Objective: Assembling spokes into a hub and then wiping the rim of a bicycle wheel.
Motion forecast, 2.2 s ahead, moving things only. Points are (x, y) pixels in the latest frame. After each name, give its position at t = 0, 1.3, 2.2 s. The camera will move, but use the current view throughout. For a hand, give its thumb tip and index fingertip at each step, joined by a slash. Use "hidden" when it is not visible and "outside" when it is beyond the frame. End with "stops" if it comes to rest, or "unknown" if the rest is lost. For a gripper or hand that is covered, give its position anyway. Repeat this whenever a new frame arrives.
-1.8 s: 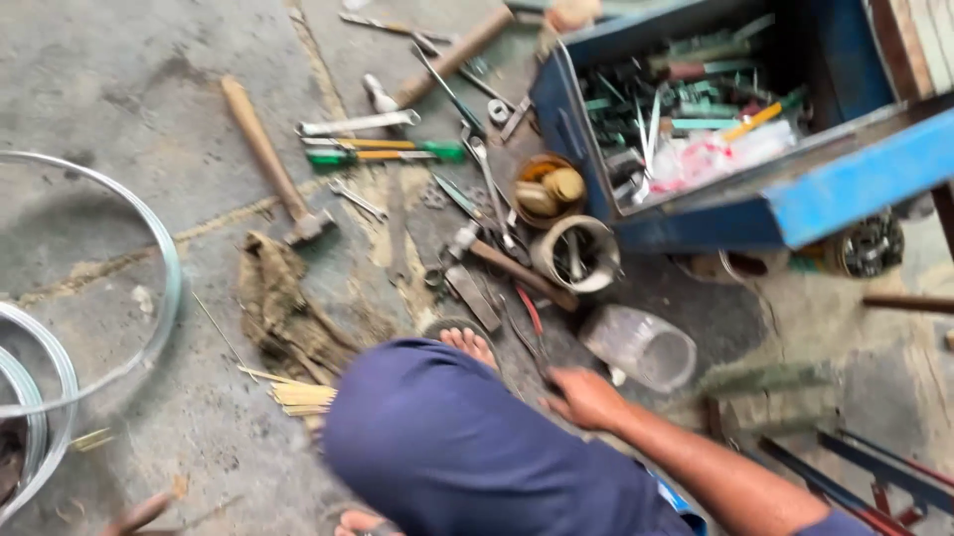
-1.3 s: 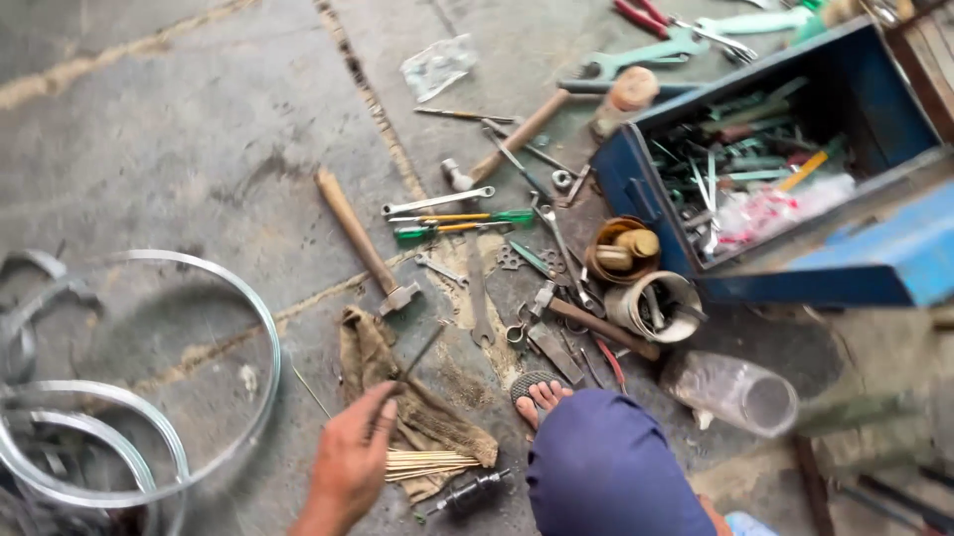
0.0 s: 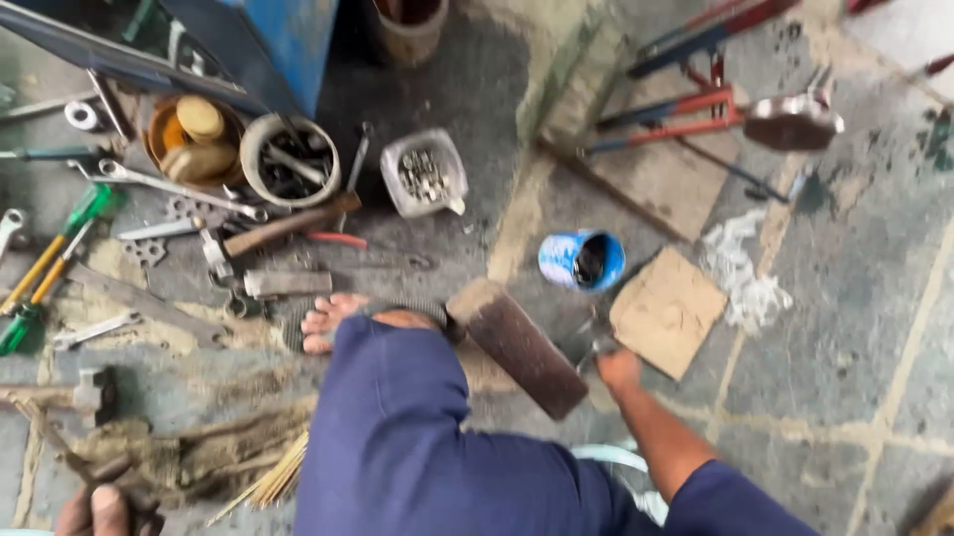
bunch of brass-coloured spokes: (67, 454) (104, 511) outside
left hand: (115, 485)/(130, 468) outside/(145, 512) outside
right hand: (589, 345)/(602, 342) (427, 361)/(426, 346) (384, 394)/(352, 361)

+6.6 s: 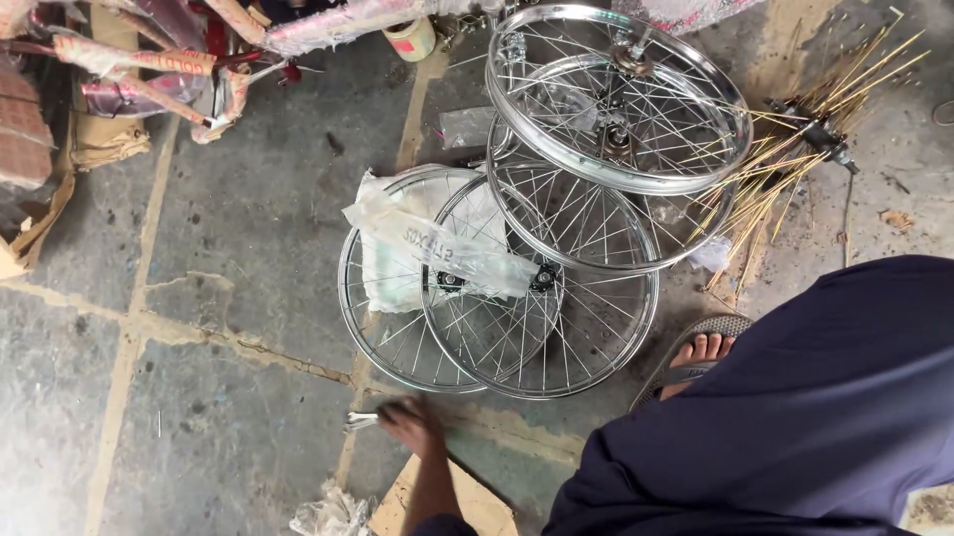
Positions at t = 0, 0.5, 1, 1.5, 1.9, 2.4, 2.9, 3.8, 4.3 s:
black bicycle wheel hub: hidden hidden hidden (866, 455) (866, 455) (762, 420) (849, 432) outside outside
left hand: (421, 394)/(382, 396) (278, 348)/(295, 337) (330, 303)/(323, 294) outside (900, 425)/(890, 387) (777, 380)/(762, 384) outside outside outside

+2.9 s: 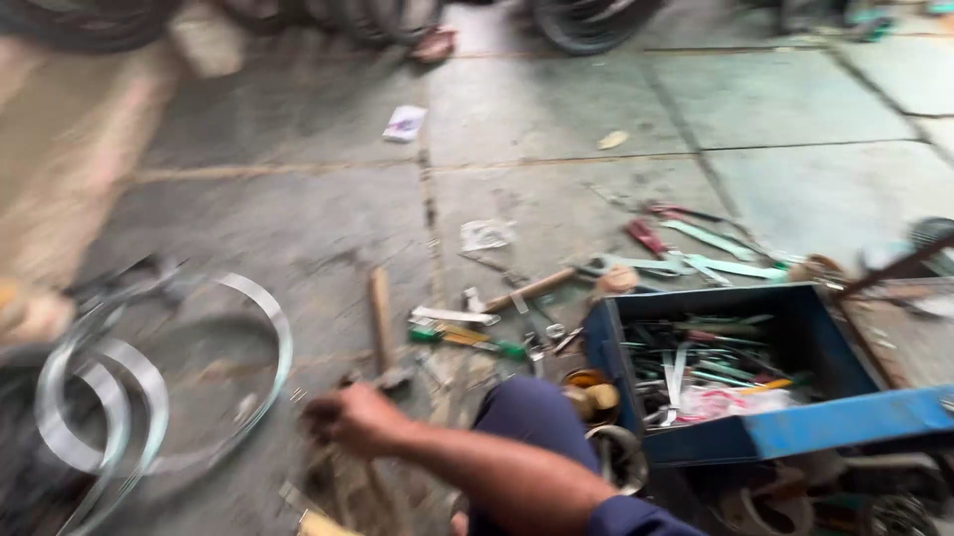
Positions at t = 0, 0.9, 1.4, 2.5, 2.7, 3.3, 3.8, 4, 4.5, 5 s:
bunch of brass-coloured spokes: (331, 399) (253, 524) (255, 529) outside outside outside outside outside (286, 520) outside
left hand: (286, 518)/(281, 502) outside outside outside outside outside outside outside outside outside
right hand: (317, 420)/(320, 424) (268, 494)/(260, 507) (261, 501)/(257, 517) outside outside outside outside outside outside outside

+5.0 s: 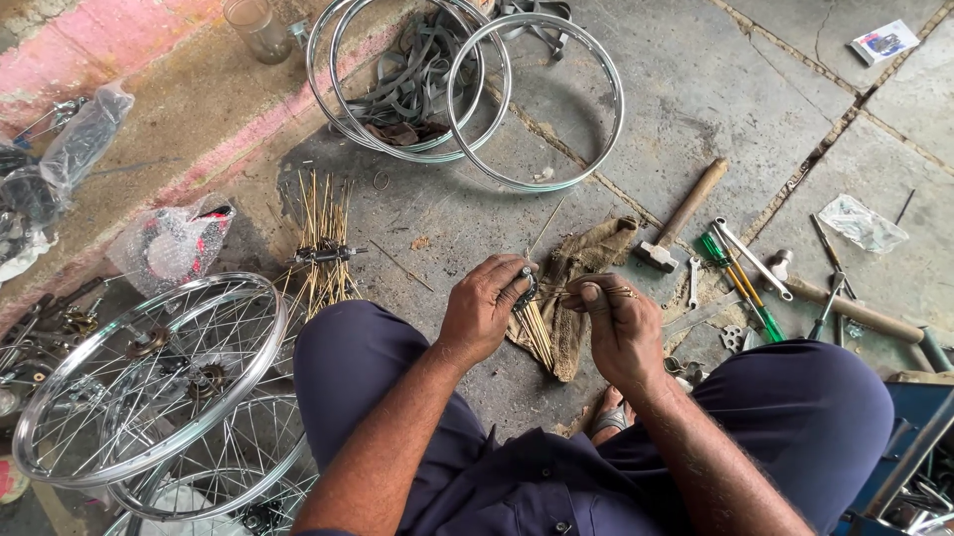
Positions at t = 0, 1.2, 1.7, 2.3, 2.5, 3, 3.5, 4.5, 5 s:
bunch of brass-coloured spokes: (596, 296) (593, 278) (596, 274) (597, 273) (594, 275) (586, 273) (578, 272) (551, 323) (578, 267)
black bicycle wheel hub: (523, 290) (526, 291) (526, 293) (524, 292) (526, 291) (527, 293) (511, 282) (496, 265) (502, 275)
left hand: (530, 281)/(533, 266) (533, 282)/(537, 269) (530, 283)/(537, 271) (524, 277)/(535, 271) (525, 279)/(536, 271) (529, 282)/(537, 272) (516, 276)/(523, 263) (495, 260)/(502, 248) (503, 265)/(507, 255)
right hand: (588, 286)/(578, 287) (585, 282)/(576, 267) (607, 270)/(599, 260) (589, 278)/(582, 261) (590, 276)/(582, 262) (574, 277)/(573, 271) (571, 270)/(564, 271) (550, 327)/(556, 323) (567, 275)/(561, 280)

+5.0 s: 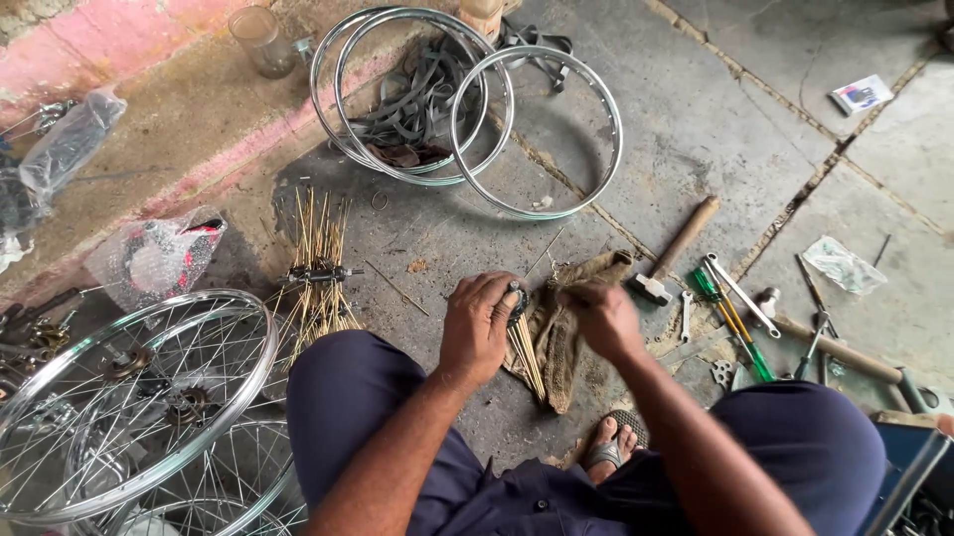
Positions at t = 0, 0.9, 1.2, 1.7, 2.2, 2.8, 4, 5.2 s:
bunch of brass-coloured spokes: (581, 295) (592, 301) (589, 305) (588, 314) (594, 309) (586, 315) (588, 312) (595, 320)
black bicycle wheel hub: (513, 302) (522, 313) stops
left hand: (514, 293)/(518, 282) (529, 305)/(524, 288) (528, 304)/(525, 288) (527, 302)/(524, 287) (527, 303)/(525, 290) (528, 304)/(527, 290) (529, 304)/(532, 292) (522, 299)/(530, 291)
right hand: (570, 303)/(563, 307) (598, 293)/(580, 296) (590, 298)/(573, 299) (576, 309)/(566, 308) (576, 306)/(570, 299) (567, 307)/(560, 302) (572, 304)/(566, 300) (576, 304)/(569, 301)

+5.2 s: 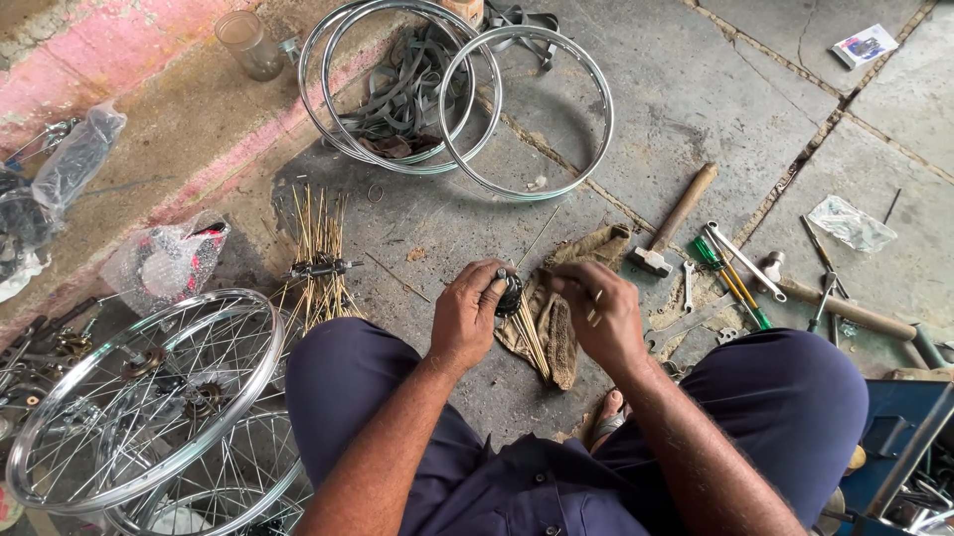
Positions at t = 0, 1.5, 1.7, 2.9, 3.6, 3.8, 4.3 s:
bunch of brass-coloured spokes: (578, 295) (557, 310) (565, 304) (550, 294) (589, 265) (588, 267) (556, 273)
right hand: (558, 281)/(552, 278) (539, 302)/(534, 295) (558, 298)/(543, 279) (545, 295)/(518, 277) (590, 255)/(573, 264) (584, 259)/(567, 268) (525, 280)/(545, 281)

